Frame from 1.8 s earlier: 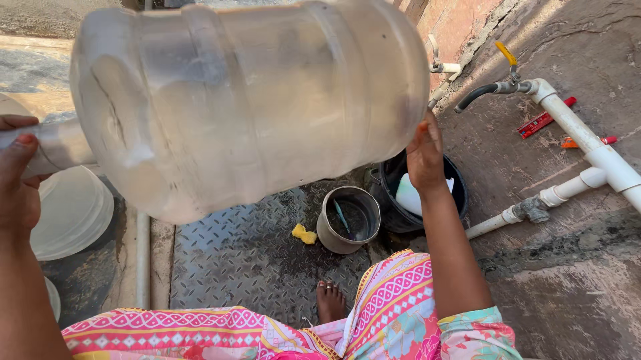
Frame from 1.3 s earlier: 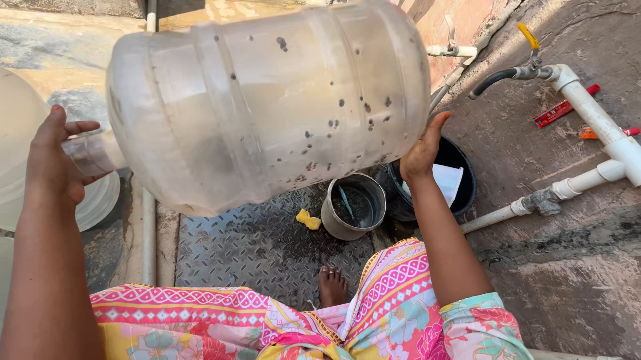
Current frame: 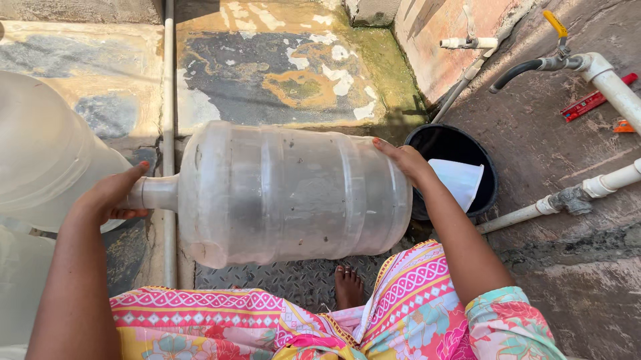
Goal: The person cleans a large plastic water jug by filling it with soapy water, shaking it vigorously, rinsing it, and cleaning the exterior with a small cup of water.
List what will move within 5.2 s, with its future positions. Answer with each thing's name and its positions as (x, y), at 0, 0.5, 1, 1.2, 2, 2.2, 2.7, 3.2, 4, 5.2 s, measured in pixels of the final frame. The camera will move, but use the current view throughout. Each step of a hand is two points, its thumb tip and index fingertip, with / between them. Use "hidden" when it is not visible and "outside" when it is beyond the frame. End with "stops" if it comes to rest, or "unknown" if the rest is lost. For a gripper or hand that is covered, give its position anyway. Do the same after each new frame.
large translucent plastic water jug: (290, 193) (294, 99) (292, 197) (278, 112) (290, 176) (275, 93) (288, 153) (295, 74) (276, 164) (269, 87)
left hand: (146, 163)/(142, 189) (52, 123)/(54, 123) (153, 171)/(155, 192) (82, 134)/(87, 125) (153, 163)/(153, 180) (89, 133)/(88, 126) (133, 152)/(145, 169) (87, 138)/(69, 120) (107, 144)/(121, 159) (44, 144)/(55, 125)
right hand: (377, 139)/(382, 159) (484, 118)/(454, 92) (374, 146)/(382, 171) (423, 122)/(430, 98) (382, 132)/(381, 146) (455, 117)/(433, 94) (421, 120)/(395, 116) (475, 122)/(463, 96) (385, 133)/(380, 141) (437, 124)/(426, 101)

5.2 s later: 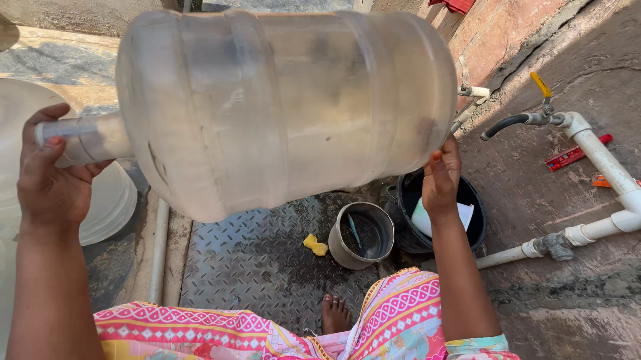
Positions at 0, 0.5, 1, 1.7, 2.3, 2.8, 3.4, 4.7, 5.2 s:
large translucent plastic water jug: (282, 108) (281, 135) (285, 119) (283, 198) (286, 139) (283, 209) (314, 116) (280, 179) (266, 90)
left hand: (61, 144)/(73, 127) (88, 135)/(115, 152) (69, 131)/(81, 115) (145, 164)/(145, 195) (88, 143)/(90, 141) (151, 166)/(147, 190) (101, 138)/(102, 142) (118, 153)/(127, 185) (25, 147)/(5, 104)
right hand: (438, 155)/(428, 132) (433, 151)/(413, 137) (419, 154)/(420, 136) (375, 164)/(380, 186) (451, 153)/(427, 130) (375, 163)/(379, 185) (467, 150)/(444, 129) (395, 149)/(386, 157) (468, 149)/(430, 123)

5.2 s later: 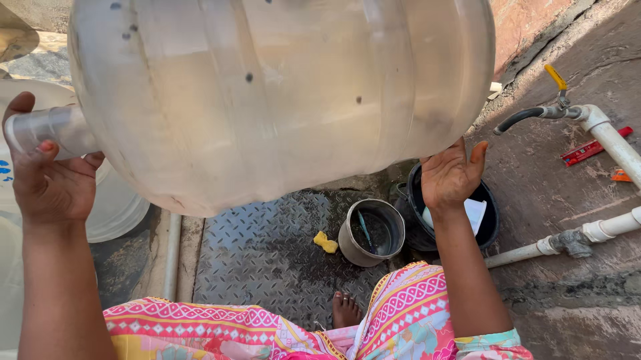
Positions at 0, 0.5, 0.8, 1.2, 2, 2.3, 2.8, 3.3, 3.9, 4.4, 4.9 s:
large translucent plastic water jug: (278, 90) (257, 125) (225, 192) (253, 206) (265, 101) (254, 201) (268, 80) (272, 200) (277, 99) (281, 183) (288, 98)
left hand: (51, 152)/(32, 112) (25, 125)/(11, 122) (248, 143)/(208, 122) (289, 157)/(266, 120) (72, 142)/(106, 92) (183, 155)/(154, 158) (153, 149)/(44, 31) (209, 148)/(176, 166) (165, 205)/(90, 118) (201, 151)/(176, 166) (192, 153)/(154, 101)
right hand: (485, 144)/(444, 119) (395, 161)/(377, 166) (366, 175)/(365, 167) (259, 182)/(276, 143) (440, 124)/(426, 124) (378, 194)/(375, 215) (451, 138)/(434, 126) (395, 176)/(391, 204) (484, 128)/(454, 119) (413, 164)/(403, 182) (472, 138)/(451, 131)

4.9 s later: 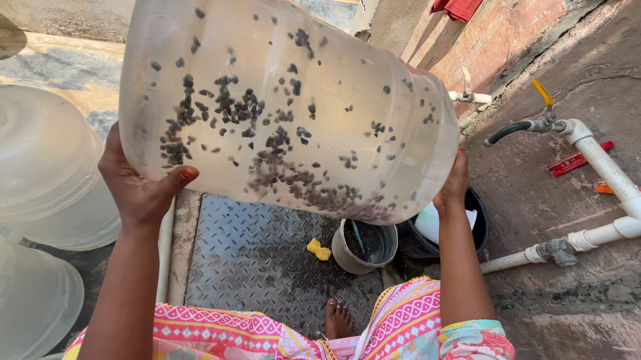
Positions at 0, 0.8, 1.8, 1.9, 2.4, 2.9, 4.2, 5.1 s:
large translucent plastic water jug: (285, 110) (264, 107) (283, 120) (284, 132) (251, 146) (269, 109) (260, 202) (270, 213)
left hand: (194, 165)/(155, 113) (175, 207)/(104, 130) (188, 177)/(122, 110) (190, 158)/(148, 111) (134, 132)/(118, 114) (160, 137)/(134, 113) (188, 157)/(165, 173) (212, 172)/(182, 186)
right hand: (460, 150)/(440, 143) (472, 146)/(458, 131) (461, 144)/(447, 135) (447, 146)/(433, 145) (417, 152)/(404, 156) (455, 138)/(438, 131) (384, 182)/(380, 200) (388, 192)/(387, 217)

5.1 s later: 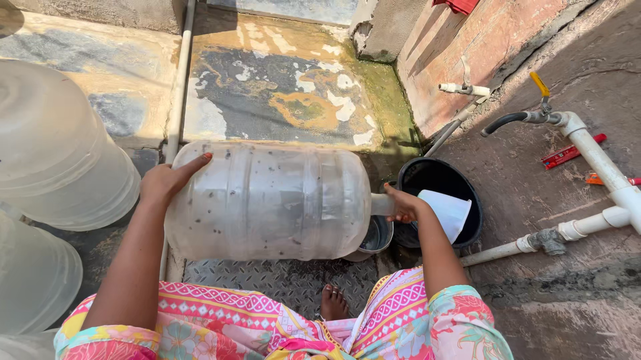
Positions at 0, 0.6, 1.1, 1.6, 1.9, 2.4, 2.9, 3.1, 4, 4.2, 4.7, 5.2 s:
large translucent plastic water jug: (268, 201) (271, 100) (271, 194) (280, 100) (278, 150) (275, 72) (287, 146) (269, 195) (253, 192) (255, 187) (252, 98) (261, 180)
left hand: (211, 158)/(179, 172) (169, 214)/(78, 113) (203, 145)/(174, 164) (176, 214)/(93, 115) (195, 139)/(182, 145) (137, 147)/(120, 96) (207, 141)/(183, 133) (199, 150)/(177, 166) (184, 151)/(155, 167) (169, 151)/(144, 158) (147, 200)/(62, 118) (180, 144)/(157, 156)
right hand: (386, 184)/(385, 208) (481, 123)/(447, 111) (398, 170)/(393, 190) (472, 134)/(448, 123) (409, 161)/(394, 178) (472, 139)/(454, 129) (423, 153)/(406, 172) (394, 168)/(391, 195) (382, 172)/(375, 200) (389, 163)/(382, 192) (470, 129)/(442, 118) (390, 161)/(383, 180)

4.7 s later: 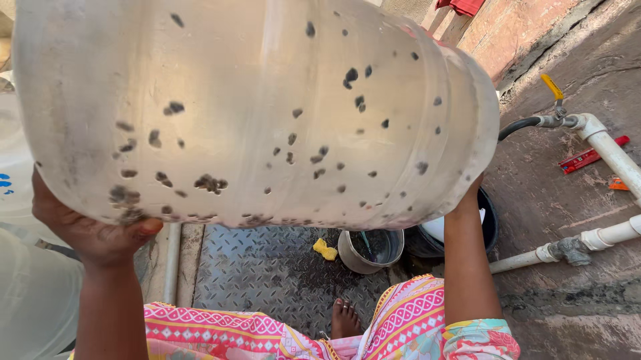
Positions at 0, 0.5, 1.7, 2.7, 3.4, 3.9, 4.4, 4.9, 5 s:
large translucent plastic water jug: (255, 112) (268, 190) (258, 96) (273, 117) (275, 209) (272, 133) (278, 214) (263, 128) (282, 121)
left hand: (150, 219)/(69, 140) (187, 157)/(166, 169) (74, 169)/(88, 110) (83, 172)/(81, 126) (208, 161)/(178, 176) (166, 242)/(125, 150) (205, 165)/(183, 183) (146, 260)/(74, 143) (165, 216)/(109, 127)
right hand: (480, 136)/(450, 125) (398, 169)/(391, 188) (467, 140)/(450, 130) (484, 137)/(460, 132) (395, 189)/(393, 209) (494, 145)/(458, 133) (402, 179)/(402, 197) (498, 143)/(460, 137) (487, 144)/(450, 142)

